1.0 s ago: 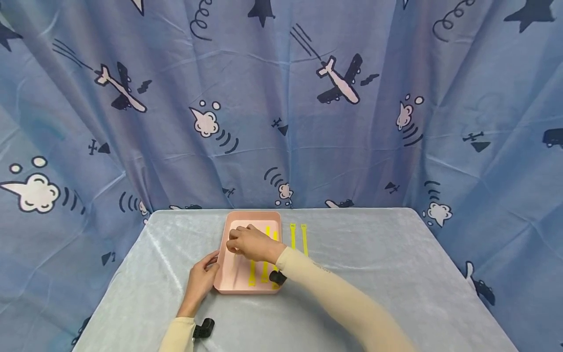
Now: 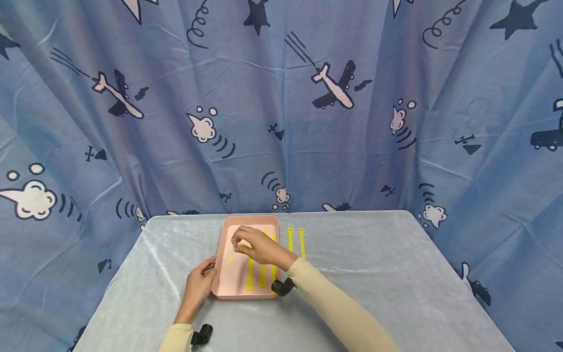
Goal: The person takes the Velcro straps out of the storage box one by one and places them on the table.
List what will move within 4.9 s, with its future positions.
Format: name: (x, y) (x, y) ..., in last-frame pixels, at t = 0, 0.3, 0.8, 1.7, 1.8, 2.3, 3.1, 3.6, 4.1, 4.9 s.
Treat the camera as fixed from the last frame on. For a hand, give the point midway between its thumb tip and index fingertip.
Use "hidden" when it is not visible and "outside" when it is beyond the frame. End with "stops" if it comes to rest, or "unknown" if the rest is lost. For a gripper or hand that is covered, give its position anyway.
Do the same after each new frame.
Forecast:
yellow Velcro strap: (239, 245) (243, 246) (244, 255) (257, 251) (260, 250) (275, 249) (296, 251) (306, 253) (315, 252) (316, 253)
right hand: (245, 249) (246, 247) (251, 239) (263, 235) (267, 234) (284, 232) (306, 236) (316, 237) (325, 236) (326, 239)

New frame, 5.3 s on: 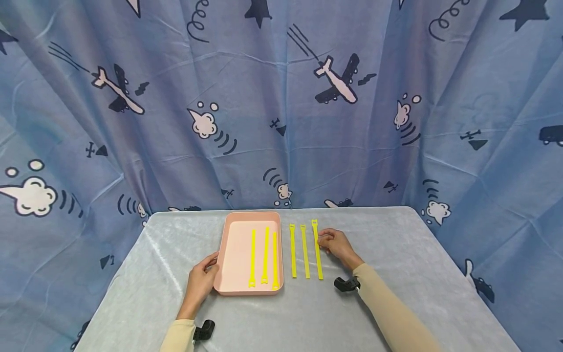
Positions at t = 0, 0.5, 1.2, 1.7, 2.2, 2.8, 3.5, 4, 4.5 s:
right hand: (328, 238) (328, 239) (321, 240) (311, 241) (299, 238) (284, 236) (266, 244) (259, 252) (260, 256)

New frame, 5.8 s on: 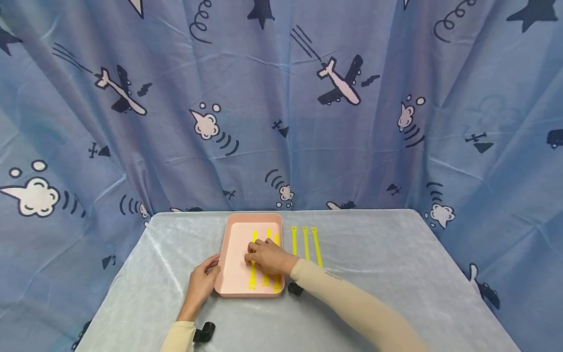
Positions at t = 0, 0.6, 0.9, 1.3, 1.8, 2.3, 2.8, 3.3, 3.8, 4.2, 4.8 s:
yellow Velcro strap: (253, 260) (253, 261) (254, 260) (254, 260) (252, 253) (252, 247) (260, 249) (262, 250) (271, 251) (281, 250) (297, 250)
right hand: (261, 264) (259, 265) (259, 266) (262, 262) (260, 253) (260, 248) (264, 241) (266, 240) (277, 237) (288, 234) (306, 234)

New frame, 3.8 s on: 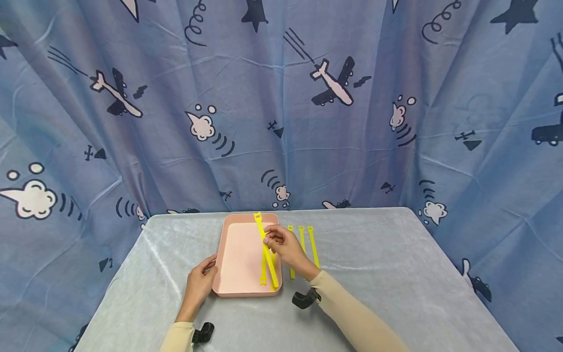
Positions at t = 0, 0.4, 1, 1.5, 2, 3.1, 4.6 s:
yellow Velcro strap: (267, 249) (277, 249) (293, 248) (305, 250) (315, 251) (326, 249) (326, 253)
right hand: (274, 235) (284, 233) (302, 233) (314, 234) (324, 235) (337, 236) (336, 239)

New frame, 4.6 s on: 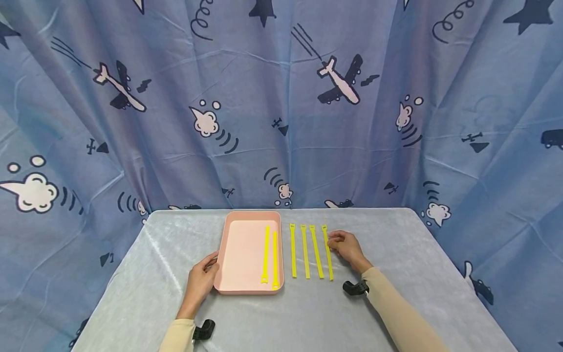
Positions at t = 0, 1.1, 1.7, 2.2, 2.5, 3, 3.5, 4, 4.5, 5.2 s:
right hand: (338, 239) (329, 235) (318, 238) (309, 239) (303, 239) (291, 240) (280, 242) (273, 248) (272, 253) (272, 258)

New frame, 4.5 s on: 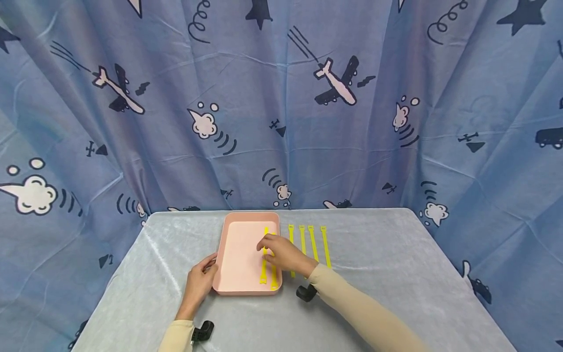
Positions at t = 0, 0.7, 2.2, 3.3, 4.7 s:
right hand: (270, 253) (270, 259) (261, 265) (261, 257) (274, 238)

